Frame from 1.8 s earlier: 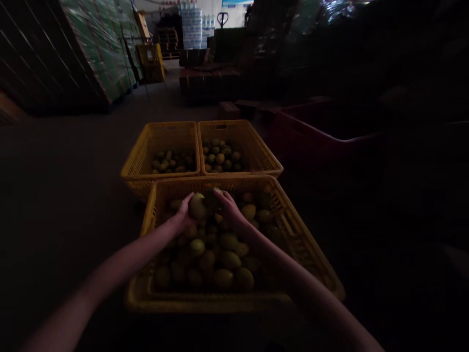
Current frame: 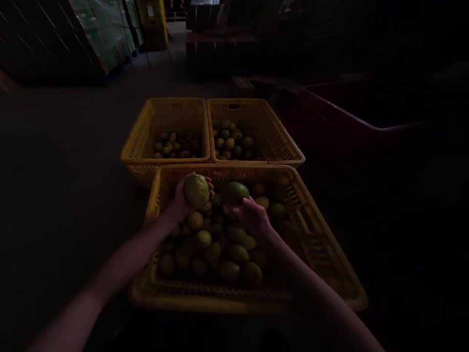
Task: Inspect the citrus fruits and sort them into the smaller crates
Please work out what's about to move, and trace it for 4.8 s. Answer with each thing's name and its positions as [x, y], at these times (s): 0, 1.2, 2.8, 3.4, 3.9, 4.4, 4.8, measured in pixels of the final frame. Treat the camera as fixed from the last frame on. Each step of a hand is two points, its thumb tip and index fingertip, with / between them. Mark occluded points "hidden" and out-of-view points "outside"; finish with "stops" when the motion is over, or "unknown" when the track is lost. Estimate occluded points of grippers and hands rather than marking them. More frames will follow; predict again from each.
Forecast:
dark green citrus fruit: [234, 194] [231, 187] [212, 183] [206, 186] [197, 199] [199, 193] [199, 189]
large yellow-green citrus fruit: [196, 191] [205, 198] [238, 190] [242, 191] [249, 208] [243, 212] [240, 206]
left hand: [194, 174]/[206, 178] [200, 180]/[219, 178] [222, 196]/[212, 172] [199, 174]/[216, 186] [196, 172]/[203, 185] [197, 177]/[205, 179] [196, 177]/[203, 179]
right hand: [240, 198]/[234, 185] [227, 192]/[233, 177] [229, 199]/[245, 179] [250, 180]/[235, 190] [259, 184]/[242, 195] [246, 190]/[237, 202] [248, 187]/[235, 194]

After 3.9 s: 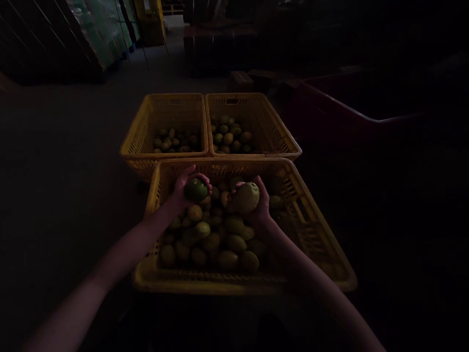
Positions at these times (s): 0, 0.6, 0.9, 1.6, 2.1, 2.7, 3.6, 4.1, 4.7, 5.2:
dark green citrus fruit: [196, 190] [198, 185] [198, 181] [195, 184] [196, 184] [203, 194] [200, 179] [189, 133] hidden hidden
large yellow-green citrus fruit: [246, 198] [240, 202] [237, 196] [236, 191] [236, 196] [237, 203] [243, 189] [245, 190] [223, 201] [222, 203]
left hand: [195, 164]/[201, 177] [196, 170]/[203, 171] [195, 169]/[201, 172] [189, 174]/[195, 175] [188, 176]/[200, 174] [203, 175]/[212, 187] [197, 171]/[211, 174] [171, 131]/[182, 137] unknown
right hand: [256, 174]/[239, 185] [243, 180]/[234, 192] stops

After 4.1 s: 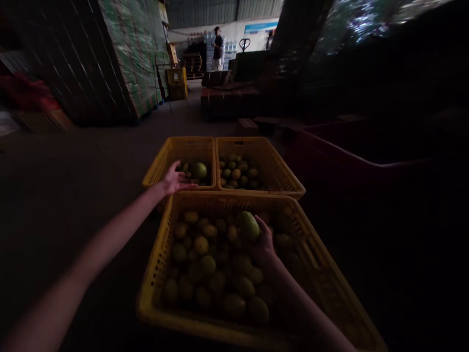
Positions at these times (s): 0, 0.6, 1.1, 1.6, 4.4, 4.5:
large yellow-green citrus fruit: [248, 226] [227, 235] [226, 237] [243, 163] hidden hidden
right hand: [252, 217]/[249, 216] [227, 231]/[230, 224] [219, 236]/[219, 232] [238, 187]/[234, 190] [243, 225]/[250, 218] [242, 225]/[251, 218]

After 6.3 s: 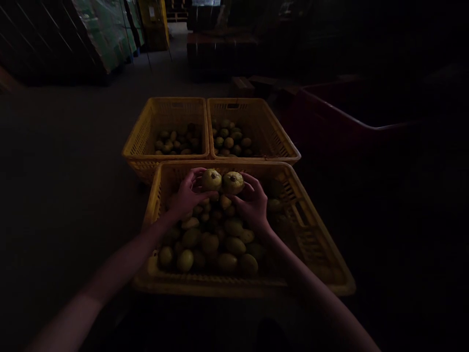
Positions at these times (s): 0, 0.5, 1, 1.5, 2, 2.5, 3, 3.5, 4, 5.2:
bumpy yellow citrus fruit: [233, 183] [232, 183] [233, 184] [233, 195] [237, 188] [238, 186] [234, 186] [241, 190] [244, 198] [243, 197]
oval yellow citrus fruit: [211, 180] [210, 179] [211, 180] [201, 183] [201, 177] [202, 177] [199, 175] [188, 182] stops
left hand: [217, 193]/[206, 172] [204, 178]/[207, 172] [205, 175]/[207, 176] [198, 169]/[208, 179] [201, 172]/[200, 171] [212, 185]/[196, 170] [191, 171]/[199, 170] [185, 170]/[195, 172] [184, 174]/[192, 172] [183, 173]/[191, 169]
right hand: [227, 195]/[240, 175] [236, 190]/[237, 180] [243, 185]/[236, 181] [240, 183]/[228, 187] [234, 189]/[242, 183] [228, 194]/[244, 180] [239, 184]/[238, 184] [247, 181]/[238, 180] [248, 181]/[240, 186] [245, 182]/[241, 185]

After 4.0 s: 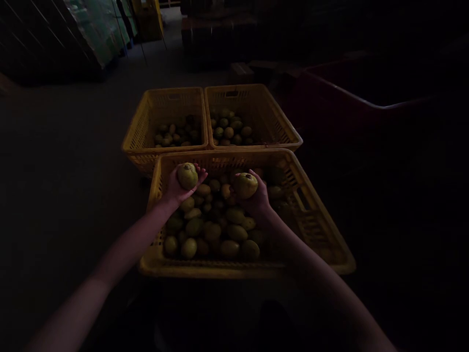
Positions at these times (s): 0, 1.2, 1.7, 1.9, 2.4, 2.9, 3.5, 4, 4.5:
bumpy yellow citrus fruit: [244, 186] [243, 185] [234, 174] [210, 167] [208, 167] [205, 169] [210, 171] [206, 175] [197, 182]
oval yellow citrus fruit: [187, 176] [185, 175] [189, 178] [194, 181] [211, 190] [233, 172] [232, 173] [229, 174] hidden
left hand: [184, 165]/[191, 162] [182, 164]/[190, 160] [188, 165]/[202, 158] [190, 170]/[198, 167] [209, 169]/[207, 165] [213, 182]/[201, 160] [217, 181]/[209, 161] [198, 164]/[207, 163] [196, 165]/[204, 171]
right hand: [248, 169]/[240, 174] [245, 170]/[240, 173] [236, 169]/[237, 165] [204, 180]/[211, 157] [203, 208]/[208, 178] [229, 179]/[236, 160] [225, 183]/[235, 162] [235, 178]/[232, 171] unknown

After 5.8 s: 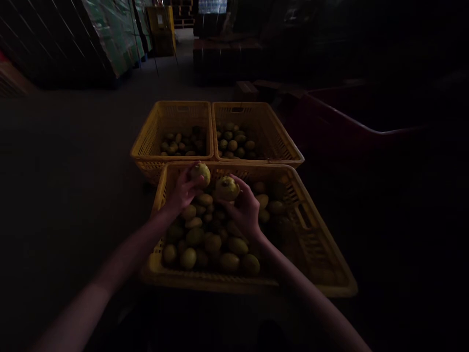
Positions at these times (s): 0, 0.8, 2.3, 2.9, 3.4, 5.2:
bumpy yellow citrus fruit: [200, 176] [199, 188] [199, 191] [198, 191] [201, 189] hidden
oval yellow citrus fruit: [226, 190] [230, 196] [231, 201] [230, 201] [232, 200] hidden
left hand: [204, 177]/[201, 164] [194, 176]/[202, 171] [190, 178]/[197, 174] [188, 178]/[196, 175] [190, 178]/[199, 172] [189, 218]/[188, 212]
right hand: [219, 202]/[231, 179] [241, 178]/[227, 178] [234, 185]/[227, 183] stops

